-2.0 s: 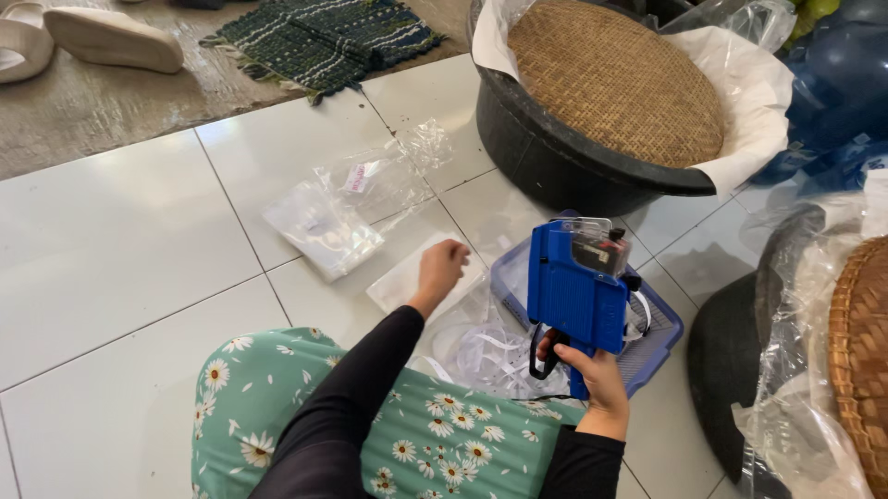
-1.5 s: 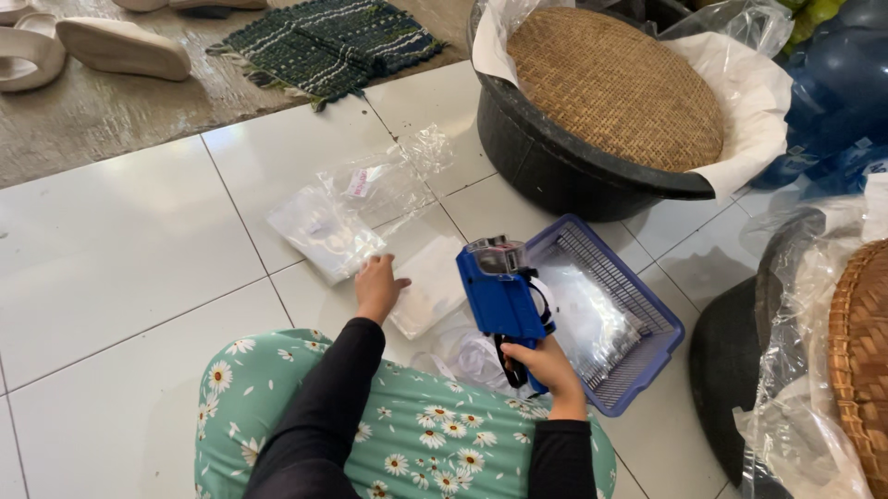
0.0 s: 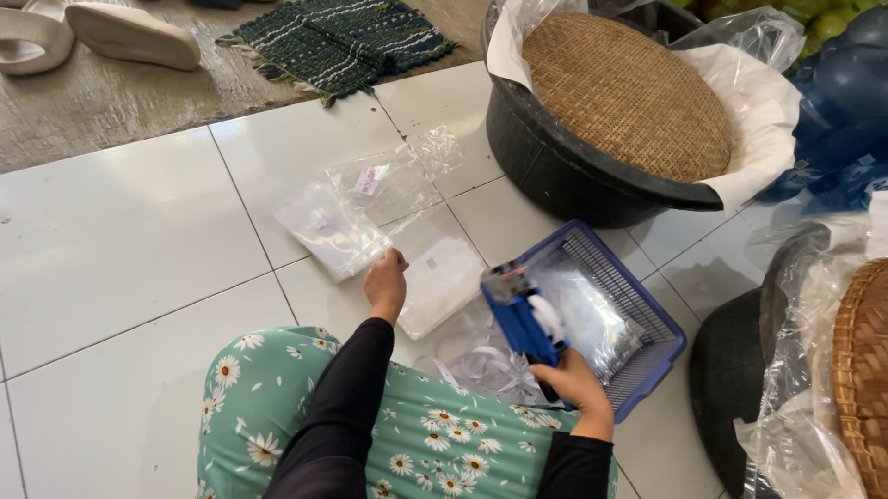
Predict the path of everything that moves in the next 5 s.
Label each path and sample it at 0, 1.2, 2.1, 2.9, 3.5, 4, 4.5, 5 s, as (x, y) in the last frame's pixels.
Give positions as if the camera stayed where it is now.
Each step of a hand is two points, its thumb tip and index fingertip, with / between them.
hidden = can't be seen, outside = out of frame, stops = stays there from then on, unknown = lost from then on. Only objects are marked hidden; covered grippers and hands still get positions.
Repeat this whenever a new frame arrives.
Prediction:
blue price label gun: (526, 322) (478, 297) (520, 313) (597, 297) (558, 296) (463, 295) (493, 330) (557, 301)
small clear plastic bag: (436, 269) (577, 314) hidden hidden hidden hidden hidden hidden
small clear plastic bag: hidden (429, 285) (438, 281) (493, 281) (595, 319) (595, 319) hidden hidden
small clear plastic bag: hidden hidden hidden hidden (433, 284) (433, 284) (433, 284) (446, 262)
left hand: (405, 262)/(398, 262) (413, 291)/(400, 266) (408, 283)/(394, 271) (455, 260)/(457, 257) (466, 286)/(456, 257) (413, 291)/(404, 271) (410, 281)/(398, 264) (407, 258)/(408, 253)
right hand: (534, 369)/(541, 355) (492, 347)/(495, 339) (529, 365)/(534, 360) (565, 345)/(562, 327) (541, 350)/(539, 336) (477, 345)/(483, 334) (514, 380)/(520, 371) (546, 355)/(547, 339)

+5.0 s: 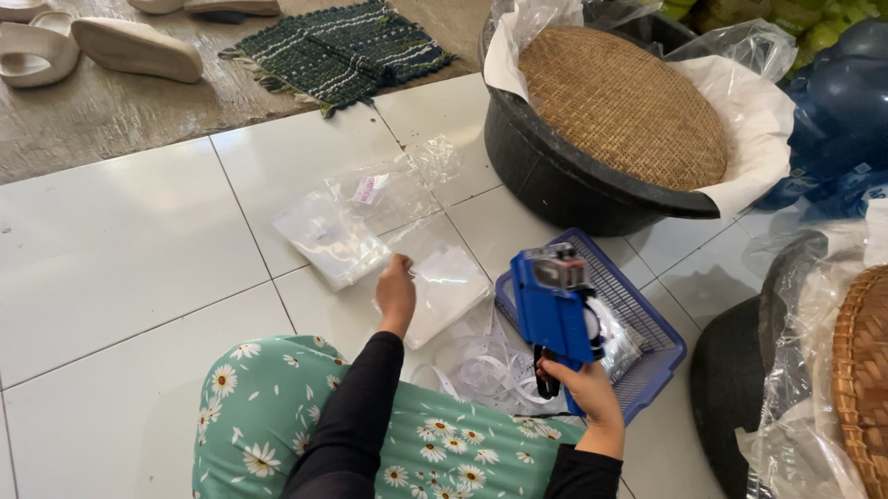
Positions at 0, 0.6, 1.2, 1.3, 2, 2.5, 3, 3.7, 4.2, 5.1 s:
blue price label gun: (556, 309) (537, 312) (465, 307) (462, 306) (533, 316) (603, 312) (507, 308) (461, 305) (507, 332) (565, 305)
small clear plastic bag: (444, 270) (586, 326) (586, 326) (586, 326) hidden hidden hidden hidden hidden hidden
small clear plastic bag: hidden (434, 293) (434, 293) (434, 293) (438, 290) (521, 244) (583, 325) (583, 325) hidden hidden
small clear plastic bag: hidden hidden hidden hidden hidden hidden (431, 294) (431, 294) (435, 288) (599, 329)
left hand: (406, 266)/(407, 261) (427, 286)/(412, 256) (414, 299)/(406, 273) (415, 299)/(405, 275) (398, 274)/(388, 273) (471, 260)/(467, 248) (410, 296)/(393, 273) (414, 299)/(400, 279) (401, 284)/(394, 275) (497, 252)/(494, 231)
right hand: (546, 364)/(546, 347) (532, 366)/(532, 352) (481, 357)/(485, 342) (475, 355)/(484, 350) (537, 369)/(540, 348) (576, 369)/(567, 346) (509, 362)/(508, 346) (476, 354)/(481, 351) (524, 384)/(539, 376) (549, 360)/(548, 341)

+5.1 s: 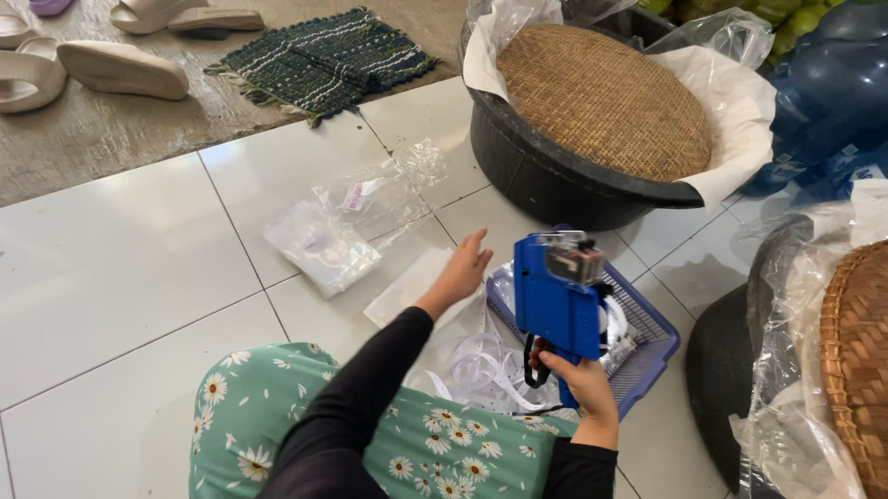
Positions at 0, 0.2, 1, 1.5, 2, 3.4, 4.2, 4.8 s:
blue price label gun: (558, 301) (514, 312) (462, 312) (516, 319) (563, 298) (455, 311) (549, 304) (546, 300)
small clear plastic bag: (416, 288) (416, 288) (416, 288) (427, 292) (437, 268) (575, 322) hidden hidden
small clear plastic bag: hidden hidden hidden hidden hidden (424, 301) (436, 270) (586, 325)
left hand: (488, 252)/(485, 231) (424, 278)/(417, 256) (407, 306)/(398, 284) (395, 292)/(390, 284) (399, 266)/(400, 261) (407, 307)/(394, 285) (403, 262)/(406, 263) (456, 270)/(444, 239)
right hand: (544, 356)/(543, 337) (520, 366)/(524, 356) (478, 361)/(486, 357) (526, 369)/(531, 363) (544, 347)/(543, 331) (476, 360)/(481, 358) (544, 359)/(545, 338) (539, 357)/(538, 341)

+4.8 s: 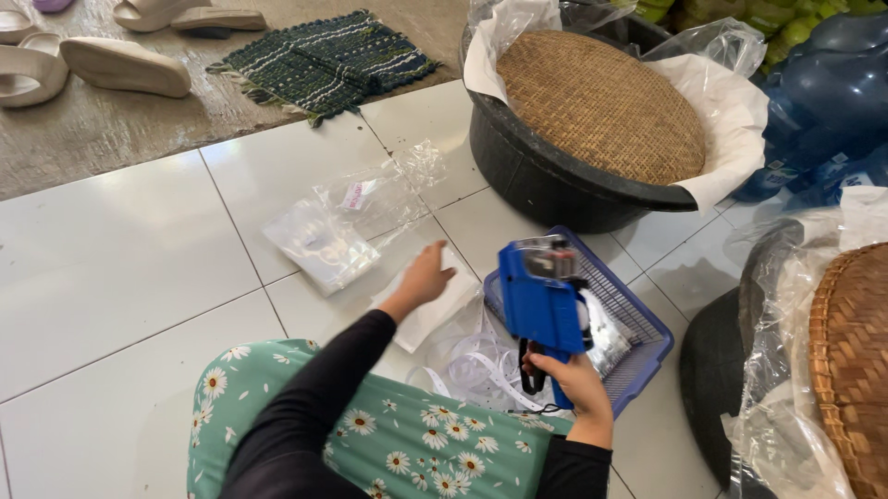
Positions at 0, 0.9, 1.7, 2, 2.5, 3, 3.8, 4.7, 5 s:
blue price label gun: (542, 301) (456, 320) (586, 308) (606, 311) (503, 307) (456, 303) (520, 318) (562, 306) (571, 303)
small clear plastic bag: (430, 298) (430, 298) (454, 253) (518, 268) (575, 322) (575, 322) hidden hidden hidden
small clear plastic bag: hidden hidden hidden hidden (424, 296) (424, 296) (426, 275) (488, 241) (488, 241)
left hand: (454, 270)/(443, 240) (398, 309)/(390, 285) (412, 260)/(415, 263) (471, 265)/(472, 269) (403, 299)/(388, 271) (407, 312)/(394, 286) (383, 275)/(384, 277) (460, 268)/(447, 253) (449, 291)/(451, 258)
right hand: (535, 357)/(534, 341) (476, 368)/(478, 356) (563, 360)/(565, 343) (575, 358)/(578, 341) (507, 355)/(512, 353) (472, 349)/(477, 335) (528, 369)/(535, 368) (550, 360)/(549, 342) (554, 359)/(553, 342)

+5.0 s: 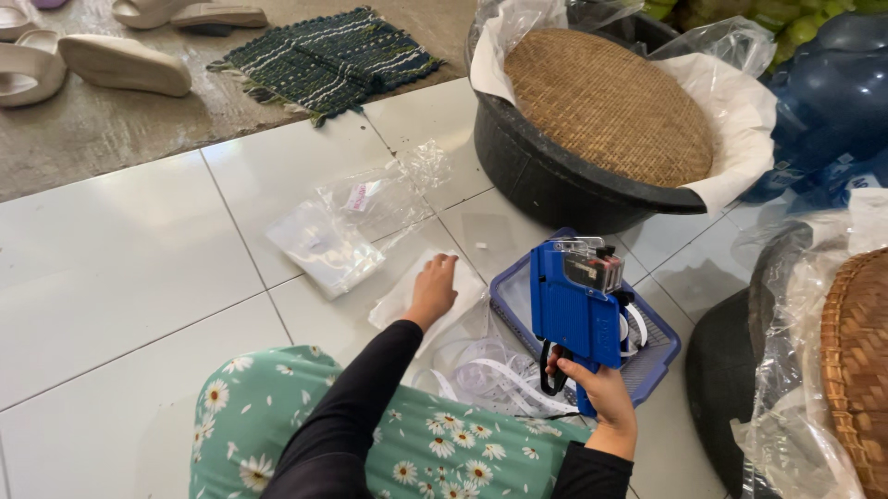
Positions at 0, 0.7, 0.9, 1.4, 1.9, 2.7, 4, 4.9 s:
blue price label gun: (577, 306) (559, 322) (564, 323) (593, 317) (538, 306) (458, 312) (593, 326) (469, 305)
small clear plastic bag: (494, 243) (492, 239) (492, 239) (530, 219) (587, 328) (587, 328) hidden hidden
small clear plastic bag: hidden hidden hidden hidden (423, 299) (423, 299) (509, 258) (577, 324)
left hand: (453, 293)/(454, 259) (467, 255)/(449, 236) (467, 254)/(466, 252) (477, 234)/(478, 225) (466, 271)/(459, 246) (413, 313)/(404, 295) (469, 266)/(470, 267) (406, 308)/(401, 283)
right hand: (561, 362)/(559, 345) (550, 377)/(548, 359) (550, 377)/(547, 363) (568, 373)/(565, 349) (532, 363)/(530, 343) (472, 359)/(483, 355) (570, 381)/(568, 359) (480, 350)/(489, 349)

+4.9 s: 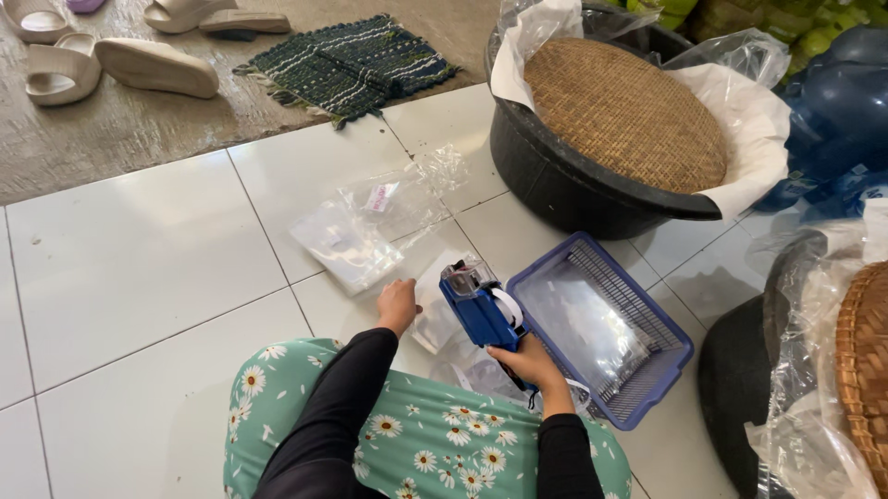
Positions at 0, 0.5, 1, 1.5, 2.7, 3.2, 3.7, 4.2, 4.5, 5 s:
blue price label gun: (481, 306) (477, 321) (543, 314) (611, 312) (471, 313) (529, 331) (599, 313) (504, 309) (476, 302) (498, 335)
small clear plastic bag: (438, 299) (438, 299) (448, 285) (535, 281) (588, 327) hidden hidden hidden hidden hidden
small clear plastic bag: hidden hidden hidden (434, 297) (434, 297) (449, 293) (492, 287) (590, 326) stops
left hand: (419, 308)/(415, 284) (420, 307)/(414, 288) (412, 279)/(409, 276) (494, 270)/(495, 272) (422, 312)/(413, 287) (403, 285)/(408, 286) (465, 263)/(467, 262) (432, 295)/(422, 271) (426, 317)/(415, 289) (426, 311)/(412, 286)
right hand: (492, 351)/(501, 351) (495, 367)/(499, 359) (544, 363)/(547, 355) (583, 362)/(584, 344) (488, 362)/(494, 357) (540, 377)/(547, 378) (580, 371)/(577, 355) (512, 360)/(517, 357) (492, 350)/(497, 344) (519, 380)/(526, 370)

